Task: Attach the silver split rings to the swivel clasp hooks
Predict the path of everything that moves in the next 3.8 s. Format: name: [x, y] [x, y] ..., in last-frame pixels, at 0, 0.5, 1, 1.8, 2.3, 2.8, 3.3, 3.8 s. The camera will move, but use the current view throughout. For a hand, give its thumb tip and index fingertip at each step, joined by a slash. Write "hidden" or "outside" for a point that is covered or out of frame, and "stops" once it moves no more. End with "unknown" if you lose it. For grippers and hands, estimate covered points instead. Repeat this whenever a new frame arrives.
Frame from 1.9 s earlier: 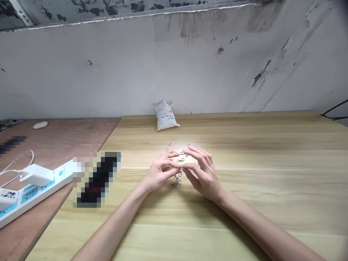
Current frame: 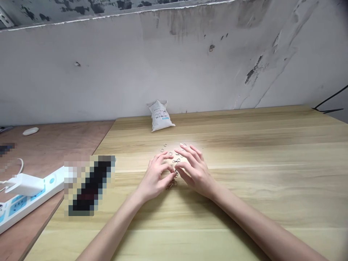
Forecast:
silver swivel clasp hook: [175, 171] [173, 164] [163, 170] [164, 167] stops
left hand: [175, 174]/[174, 176] [171, 166]/[172, 167] [170, 170]/[170, 173] [161, 166]/[160, 169] [160, 153]/[162, 152] [163, 150]/[162, 155] [164, 151]/[165, 151] [166, 153]/[165, 152]
right hand: [179, 168]/[177, 169] [181, 164]/[179, 165] [179, 167]/[175, 167] [192, 168]/[188, 163] [194, 169]/[189, 171] [194, 166]/[192, 167] [191, 171]/[193, 174] [186, 171]/[187, 177]

